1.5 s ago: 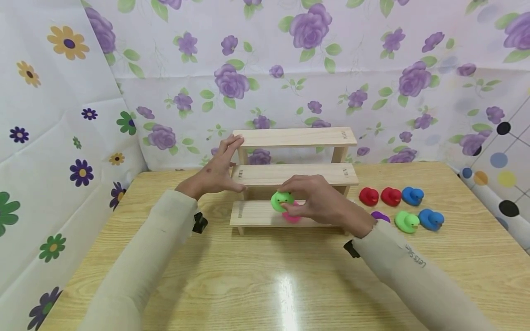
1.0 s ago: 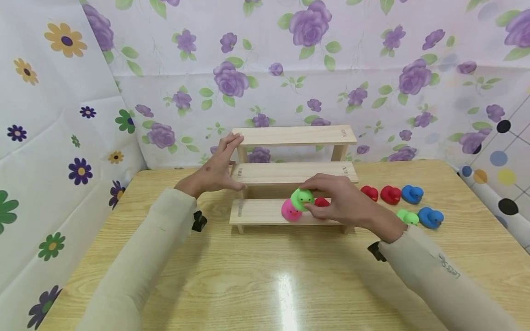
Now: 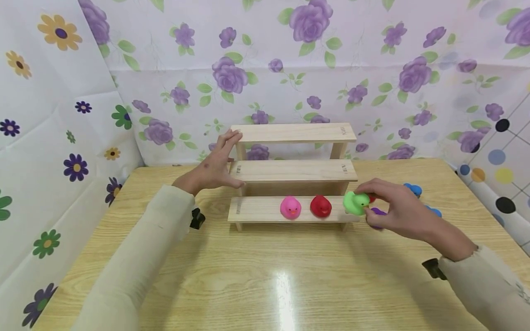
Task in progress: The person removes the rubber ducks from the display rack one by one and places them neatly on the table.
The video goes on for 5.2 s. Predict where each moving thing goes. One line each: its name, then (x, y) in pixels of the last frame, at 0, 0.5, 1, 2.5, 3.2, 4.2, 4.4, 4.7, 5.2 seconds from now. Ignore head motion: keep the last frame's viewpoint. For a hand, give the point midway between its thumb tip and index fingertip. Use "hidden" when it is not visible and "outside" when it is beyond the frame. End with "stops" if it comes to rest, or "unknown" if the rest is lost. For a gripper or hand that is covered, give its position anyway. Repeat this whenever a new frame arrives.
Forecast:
green rubber duck: (356, 203) (377, 213) (393, 222) (390, 244) (390, 246) stops
right hand: (354, 203) (375, 214) (388, 223) (381, 245) (383, 244) (390, 238) (386, 230) (367, 222) (334, 208)

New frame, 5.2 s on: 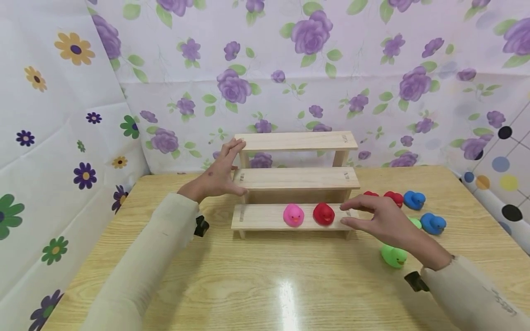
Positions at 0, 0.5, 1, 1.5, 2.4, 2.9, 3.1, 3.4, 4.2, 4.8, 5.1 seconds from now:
pink rubber duck: (293, 215) (293, 215) (293, 215) (293, 215) (294, 215) (300, 211) (304, 209) (314, 209) (357, 204) (393, 216) (407, 222)
right hand: (337, 215) (312, 212) (299, 210) (292, 213) (291, 212) (295, 210) (300, 209) (311, 209) (357, 205) (393, 214) (408, 218)

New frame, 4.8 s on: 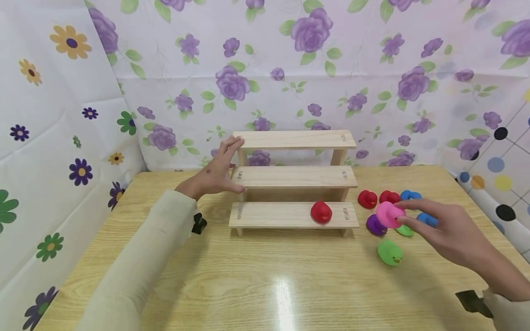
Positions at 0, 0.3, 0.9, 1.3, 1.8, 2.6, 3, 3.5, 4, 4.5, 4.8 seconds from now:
pink rubber duck: (390, 215) (404, 221) (418, 237) (420, 245) (420, 252) stops
right hand: (391, 213) (405, 217) (418, 235) (418, 245) (418, 250) (419, 250) (420, 246) (396, 228) (367, 216) (343, 214) (333, 210)

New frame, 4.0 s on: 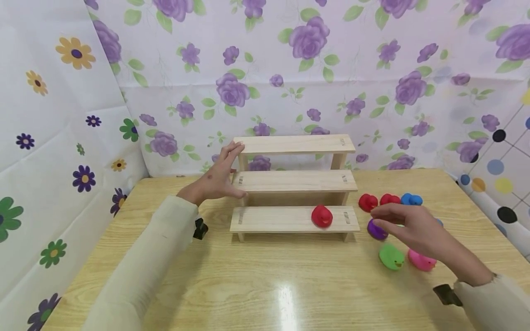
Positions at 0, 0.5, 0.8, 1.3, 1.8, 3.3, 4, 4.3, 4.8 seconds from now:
red rubber duck: (322, 217) (322, 217) (322, 217) (322, 217) (322, 216) (369, 214) (407, 217) (423, 221) (442, 230)
right hand: (367, 219) (343, 217) (333, 214) (321, 213) (319, 214) (367, 212) (407, 214) (422, 217) (440, 227)

